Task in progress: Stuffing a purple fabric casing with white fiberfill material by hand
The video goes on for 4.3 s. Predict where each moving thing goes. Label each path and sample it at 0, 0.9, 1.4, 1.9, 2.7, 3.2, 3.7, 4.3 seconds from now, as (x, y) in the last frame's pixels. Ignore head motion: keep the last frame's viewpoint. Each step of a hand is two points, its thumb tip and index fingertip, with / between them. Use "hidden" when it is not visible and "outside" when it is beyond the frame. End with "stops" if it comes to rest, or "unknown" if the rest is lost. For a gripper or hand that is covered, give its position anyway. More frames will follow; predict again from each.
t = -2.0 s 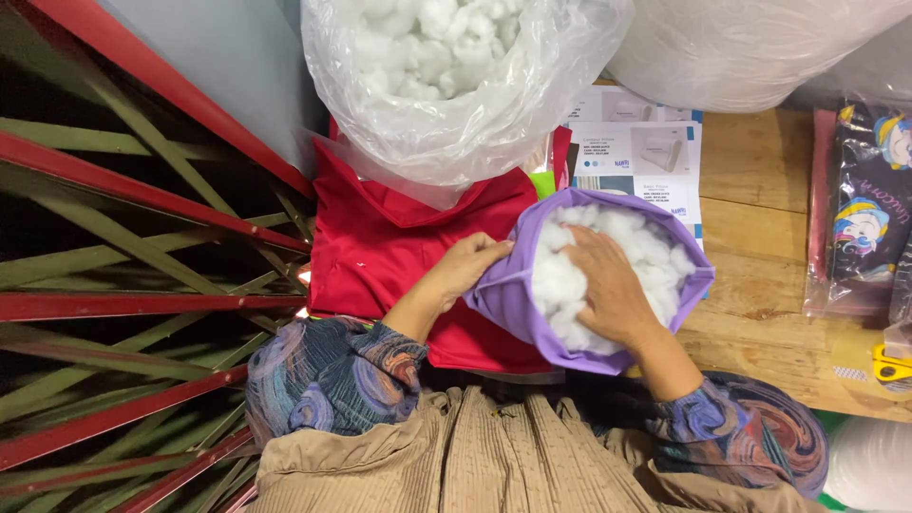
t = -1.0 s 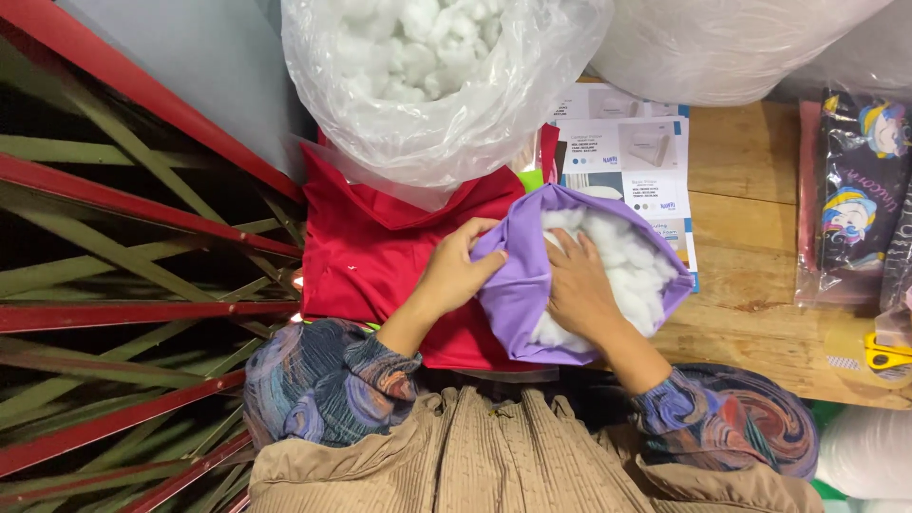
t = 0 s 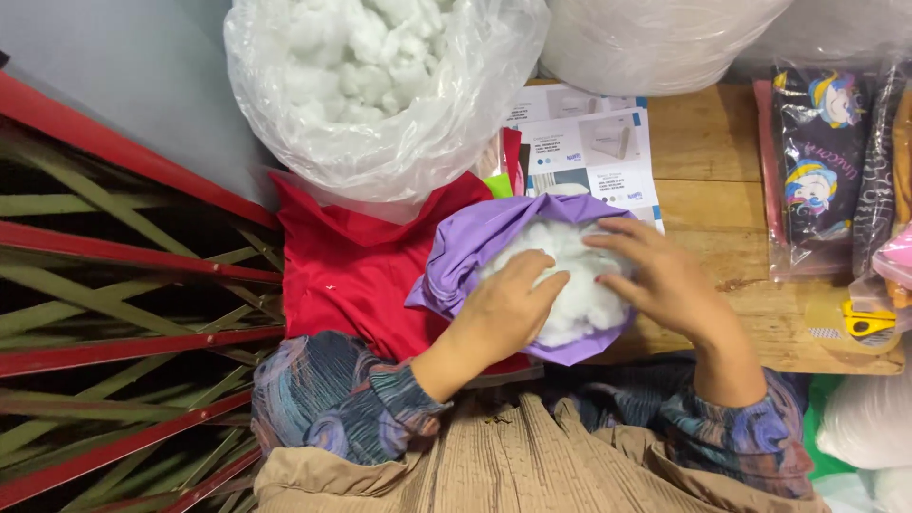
purple fabric casing: (524, 276) (538, 276) (527, 263) (558, 273) (548, 273) (554, 275) (545, 267) (537, 260)
left hand: (551, 286)/(564, 274) (537, 304)/(542, 276) (574, 280)/(582, 261) (596, 313)/(616, 288) (453, 233)/(455, 229) (463, 237)/(467, 243) (435, 246)/(447, 207) (450, 242)/(441, 198)
right hand: (604, 280)/(586, 243) (686, 234)/(679, 209) (658, 242)/(655, 252) (702, 227)/(688, 243) (682, 207)/(690, 198) (513, 316)/(491, 278) (547, 275)/(526, 252) (618, 229)/(623, 188)

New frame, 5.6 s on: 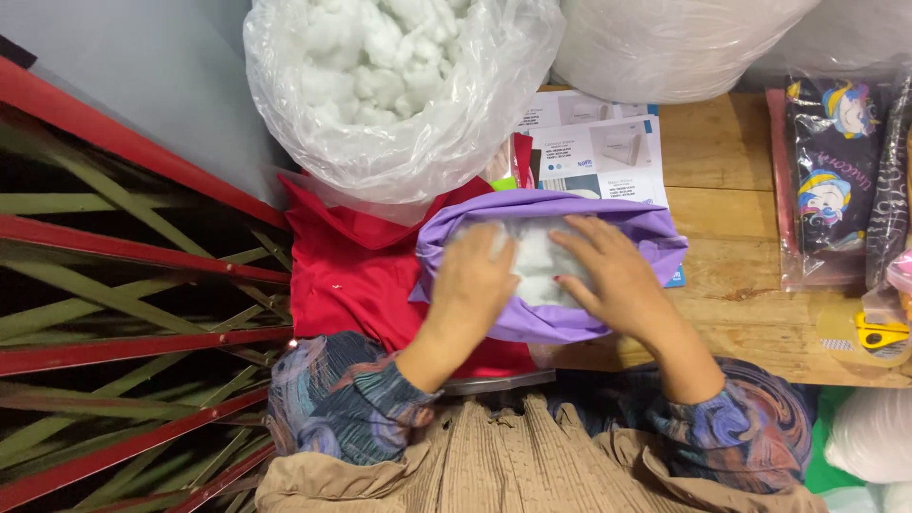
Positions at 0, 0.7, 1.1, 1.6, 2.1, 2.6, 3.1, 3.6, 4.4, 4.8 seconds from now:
purple fabric casing: (550, 265) (573, 254) (546, 264) stops
small white fiberfill tuft: hidden hidden hidden hidden hidden hidden (394, 74) (577, 218) (551, 254) (550, 250)
left hand: (511, 278)/(511, 239) (495, 222)/(494, 187) (368, 47)/outside (394, 127)/(381, 91) (406, 143)/(395, 108) (387, 116)/(381, 96) (386, 107)/(387, 95) (544, 280)/(564, 198) (527, 272)/(555, 231) (537, 239)/(531, 226)
right hand: (563, 282)/(552, 237) (530, 249)/(515, 214) (395, 37)/outside (430, 122)/(418, 75) (456, 71)/(449, 50) (391, 100)/(356, 24) (416, 107)/(411, 103) (604, 251)/(607, 239) (590, 249)/(572, 230) (554, 284)/(571, 221)

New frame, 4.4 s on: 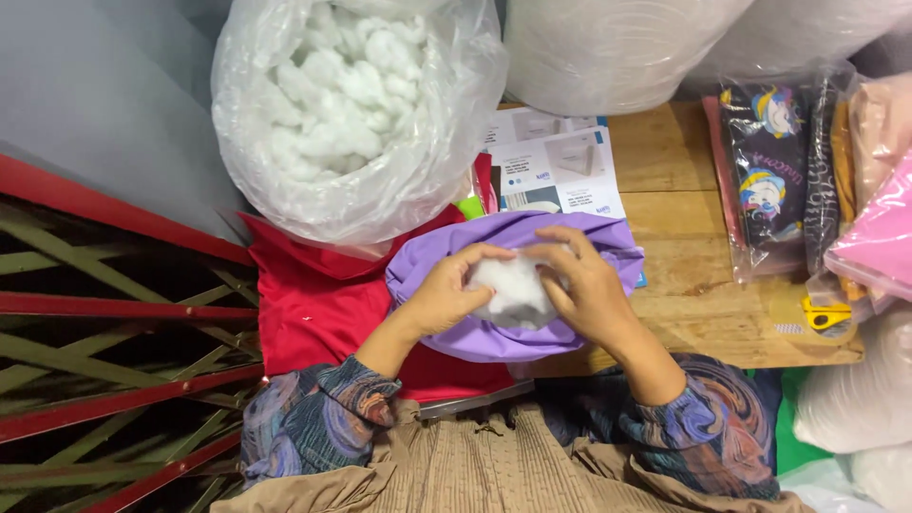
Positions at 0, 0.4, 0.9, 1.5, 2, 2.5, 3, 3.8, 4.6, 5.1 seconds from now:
small white fiberfill tuft: (510, 281) (509, 277) (507, 279) (504, 281) (510, 300) (511, 298) (511, 294) (508, 291) hidden hidden
left hand: (489, 299)/(512, 258) (496, 267)/(491, 254) (500, 286)/(493, 274) (464, 267)/(470, 261) (476, 312)/(490, 284) (500, 312)/(506, 272) (487, 296)/(490, 280) (480, 296)/(486, 291) (438, 289)/(445, 279) (454, 304)/(464, 278)
right hand: (546, 273)/(527, 256) (513, 310)/(523, 250) (523, 285)/(526, 274) (565, 256)/(561, 240) (551, 287)/(539, 277) (529, 283)/(524, 266) (531, 289)/(522, 270) (535, 302)/(525, 277) (563, 304)/(544, 276) (553, 328)/(537, 252)

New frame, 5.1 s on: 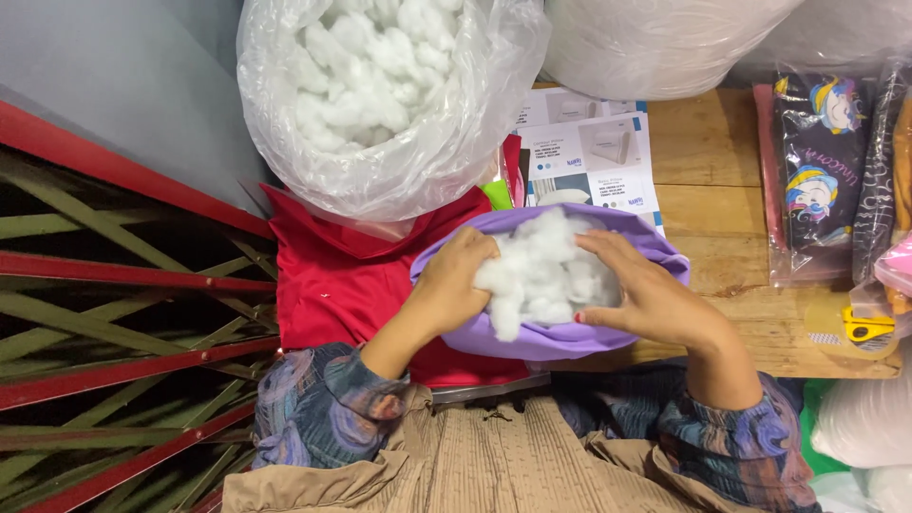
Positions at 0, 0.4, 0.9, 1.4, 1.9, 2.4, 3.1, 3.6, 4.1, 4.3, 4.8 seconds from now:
purple fabric casing: (549, 284) (554, 291) (555, 297) (537, 280) (551, 287) (547, 284) (534, 288) (539, 274) (526, 285) stops
left hand: (480, 290)/(493, 265) (519, 333)/(536, 268) (497, 300)/(506, 274) (466, 257)/(468, 241) (526, 291)/(532, 248) (530, 337)/(537, 271) (497, 271)/(503, 267) (502, 267)/(501, 242) (494, 294)/(506, 268) (493, 290)/(504, 267) (501, 295)/(512, 258)
right hand: (583, 323)/(573, 243) (555, 327)/(536, 265) (566, 285)/(550, 279) (598, 291)/(579, 260) (601, 296)/(577, 255) (572, 331)/(561, 263) (559, 279)/(546, 266) (575, 281)/(575, 242) (609, 301)/(608, 265) (591, 312)/(564, 271) (582, 351)/(583, 240)

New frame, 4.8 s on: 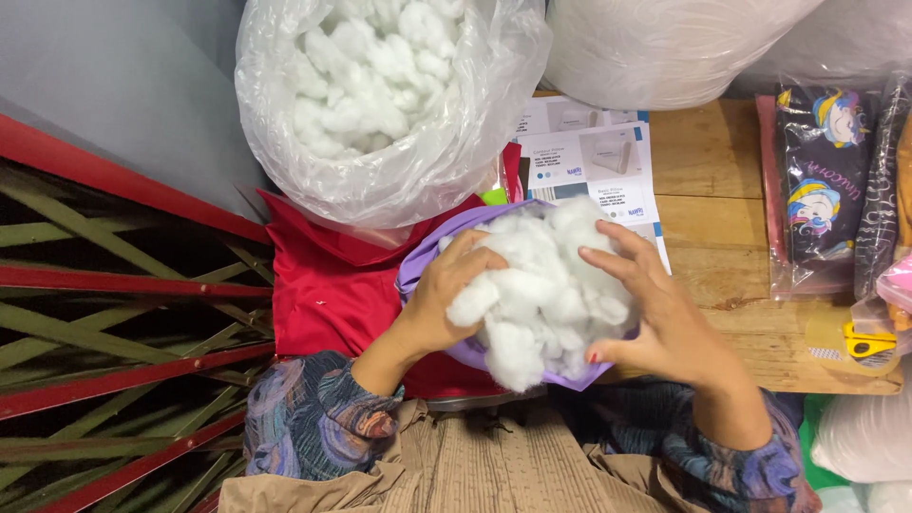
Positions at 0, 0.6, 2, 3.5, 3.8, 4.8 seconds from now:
left hand: (495, 309)/(506, 271) (488, 320)/(505, 293) (494, 319)/(508, 274) (485, 305)/(488, 274) (524, 320)/(515, 250) (366, 148)/(315, 106)
right hand: (576, 367)/(577, 254) (572, 311)/(562, 277) (561, 326)/(534, 262) (551, 317)/(533, 258) (552, 338)/(538, 273) (378, 142)/(355, 120)

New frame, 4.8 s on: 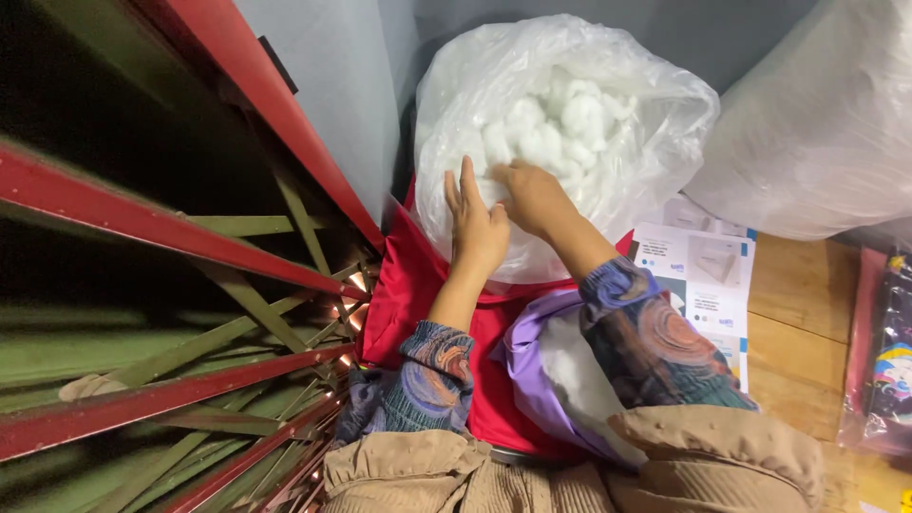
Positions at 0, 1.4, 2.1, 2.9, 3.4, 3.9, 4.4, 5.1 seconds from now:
purple fabric casing: (584, 373) (584, 373) (584, 373) (584, 373) (584, 373) (584, 373) (584, 373) (648, 425)
large white fiberfill clump: hidden (548, 190) (642, 323) (663, 401) (731, 429) (684, 425) (685, 428) (650, 424)
left hand: (499, 211)/(468, 161) (495, 181)/(479, 162) (622, 303)/(610, 266) (650, 395)/(641, 377) (615, 366)/(630, 330) (651, 433)/(678, 393) (658, 506)/(676, 386) (631, 477)/(684, 402)
right hand: (506, 206)/(491, 180) (558, 248)/(555, 236) (665, 387)/(672, 377) (697, 416)/(720, 411) (855, 490)/(872, 469) (705, 437)/(727, 418) (721, 423)/(733, 401) (659, 451)/(660, 426)

